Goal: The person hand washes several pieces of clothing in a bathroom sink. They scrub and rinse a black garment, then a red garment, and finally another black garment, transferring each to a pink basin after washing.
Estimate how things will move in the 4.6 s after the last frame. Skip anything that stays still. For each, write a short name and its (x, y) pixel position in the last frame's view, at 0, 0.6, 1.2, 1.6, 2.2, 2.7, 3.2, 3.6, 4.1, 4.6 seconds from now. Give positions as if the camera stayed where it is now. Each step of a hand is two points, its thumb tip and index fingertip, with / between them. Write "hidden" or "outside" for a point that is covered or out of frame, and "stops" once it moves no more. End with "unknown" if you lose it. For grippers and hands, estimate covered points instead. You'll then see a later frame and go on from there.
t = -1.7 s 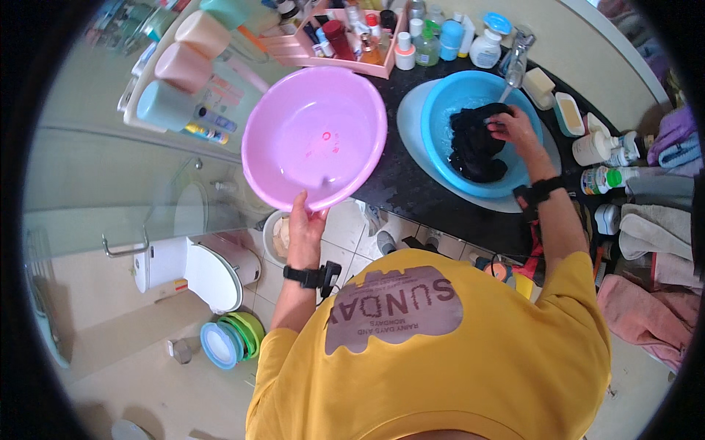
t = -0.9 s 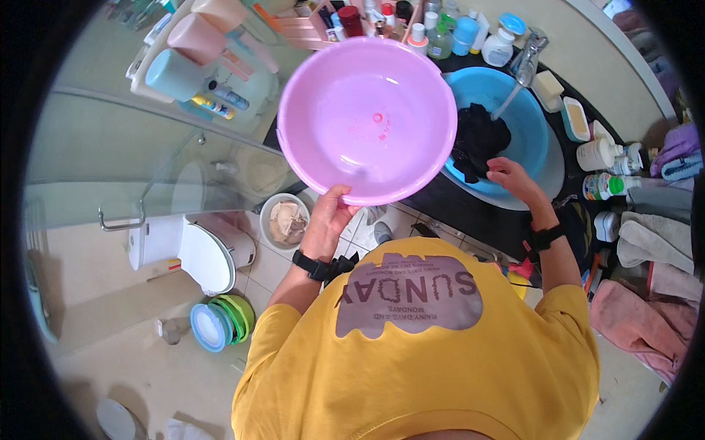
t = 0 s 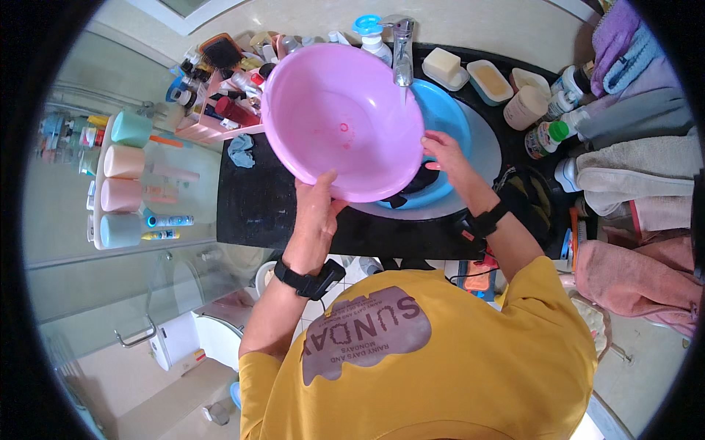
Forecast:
pink plastic basin: (343, 122) (386, 148) (325, 151) (319, 102) (320, 63) (218, 174) (241, 202) (234, 208) stops
black garment: (416, 185) (416, 185) (416, 185) (416, 185) (416, 185) (416, 185) (387, 159) (394, 157) (377, 139) (385, 144)
left hand: (333, 170)/(325, 155) (352, 190)/(364, 187) (318, 224)/(323, 209) (290, 170)/(269, 143) (275, 163)/(242, 144) (235, 257)/(221, 245) (241, 257)/(253, 249) (335, 187)/(348, 187) (392, 125)/(410, 131) (391, 160)/(374, 147)
right hand: (420, 137)/(424, 133) (473, 156)/(474, 139) (446, 180)/(449, 149) (392, 161)/(401, 144) (429, 36)/(424, 18) (389, 64)/(384, 39) (408, 152)/(411, 132) (417, 156)/(427, 142) (426, 79)/(419, 76) (443, 95)/(448, 92)

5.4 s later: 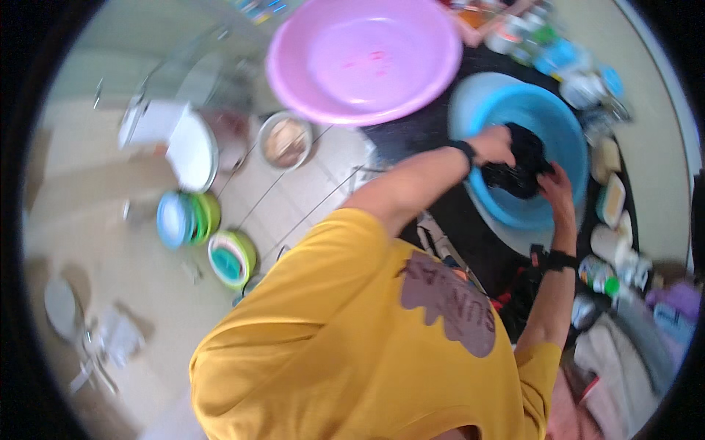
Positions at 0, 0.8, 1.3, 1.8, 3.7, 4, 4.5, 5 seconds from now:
black garment: (518, 162) (558, 184) (651, 226) (636, 213) (664, 220) (587, 165) (514, 159) (516, 158)
left hand: (515, 160)/(507, 149) (514, 187)/(513, 172) (646, 114)/(647, 133) (641, 107)/(640, 110) unknown
right hand: (541, 175)/(552, 161) (620, 187)/(623, 174) unknown

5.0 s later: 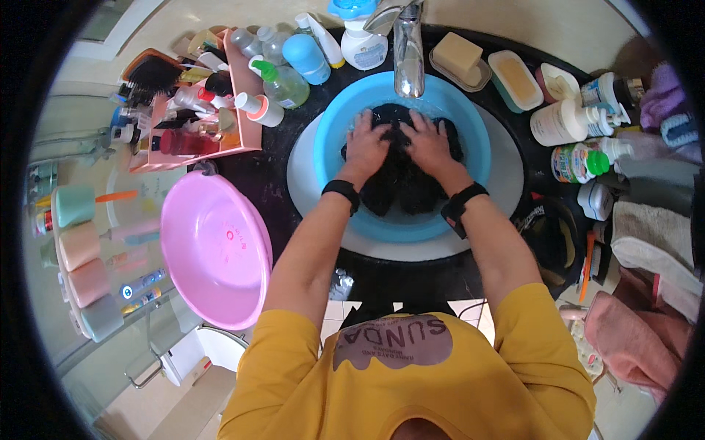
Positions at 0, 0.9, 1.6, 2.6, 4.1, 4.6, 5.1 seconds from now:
black garment: (399, 163) (450, 165) (399, 165) (406, 154) (397, 167) (421, 212) (483, 161)

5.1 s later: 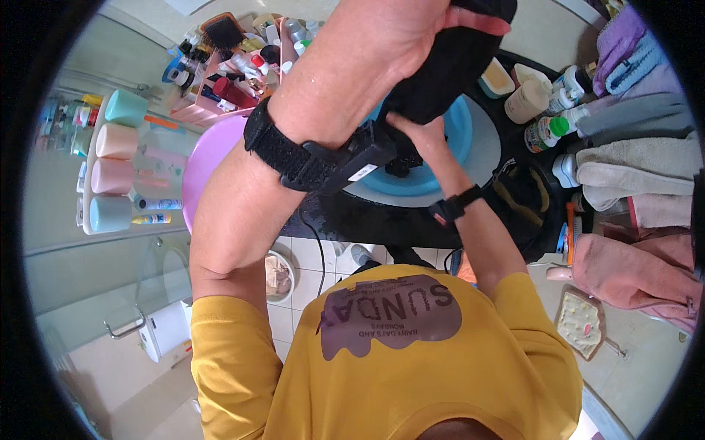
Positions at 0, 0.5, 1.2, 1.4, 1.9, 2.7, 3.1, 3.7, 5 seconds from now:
black garment: (443, 77) (389, 83) (413, 113) (416, 143) (428, 131) (400, 129) (404, 115) (438, 122) (429, 168)
left hand: outside (279, 104)/(282, 101) (352, 129)/(400, 158) (371, 129)/(430, 139) (387, 115)/(417, 108) (392, 120)/(397, 119) (425, 123)/(417, 112) (453, 147)/(443, 130) (415, 132)/(435, 146)
right hand: (391, 123)/(415, 88) (417, 84)/(414, 71) (438, 107)/(410, 79) (425, 142)/(402, 125) (458, 134)/(451, 124) (449, 122)/(433, 125) (437, 133)/(422, 144) (438, 130)/(426, 141) (411, 111)/(416, 114)

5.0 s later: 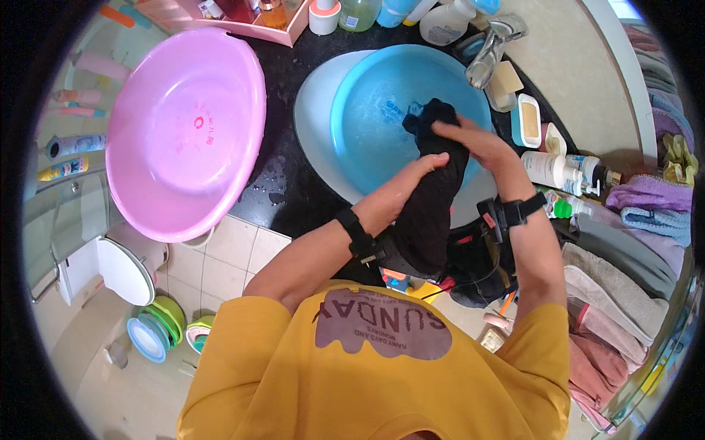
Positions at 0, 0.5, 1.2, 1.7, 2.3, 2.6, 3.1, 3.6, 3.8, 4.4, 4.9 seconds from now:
black garment: (432, 192) (433, 178) (434, 192) (439, 187) (410, 203) (405, 207) (405, 208) (451, 218) (464, 221) (454, 212) (454, 191)
left hand: (444, 155)/(453, 176) (428, 143)/(462, 173) (471, 176)/(465, 160) (452, 144)/(467, 165) (419, 144)/(470, 152) (428, 147)/(474, 161) (433, 143)/(487, 164) (480, 172)/(480, 191) (482, 165)/(483, 175) (471, 156)/(474, 168) (457, 124)/(488, 151)
right hand: (442, 120)/(437, 119) (500, 125)/(447, 98) (428, 130)/(444, 111) (494, 101)/(438, 99) (511, 144)/(466, 90) (494, 132)/(480, 120) (510, 155)/(483, 127) (450, 134)/(453, 128) (441, 139)/(443, 127) (420, 124)/(424, 94) (461, 293)/(497, 243)

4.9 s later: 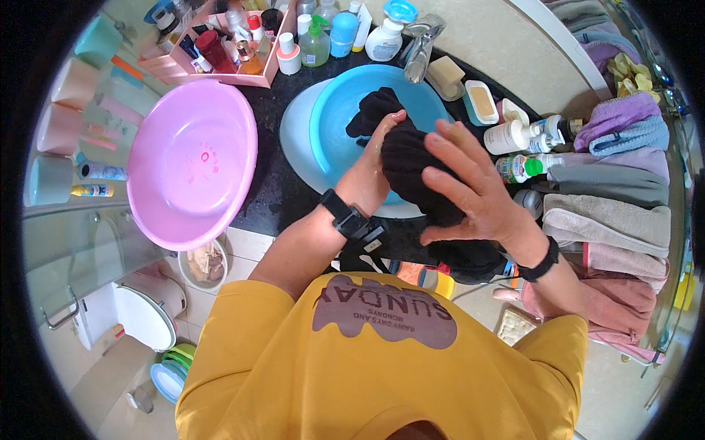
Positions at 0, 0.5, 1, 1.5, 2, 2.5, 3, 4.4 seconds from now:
black garment: (413, 165) (393, 92) (472, 130) (426, 100) (404, 107) (405, 86) (489, 152) (432, 167)
left hand: (399, 111)/(432, 125) (421, 99)/(425, 102) (483, 174)/(477, 125) (439, 136)/(445, 126) (355, 75)/(393, 78) (439, 118)/(438, 108) (482, 188)/(494, 131) (415, 129)/(440, 136)
right hand: (427, 230)/(427, 165) (481, 128)/(467, 138) (435, 148)/(419, 155) (421, 135)/(403, 143) (487, 129)/(458, 95) (444, 127)/(417, 131) (409, 183)/(415, 197) (480, 108)/(423, 79)

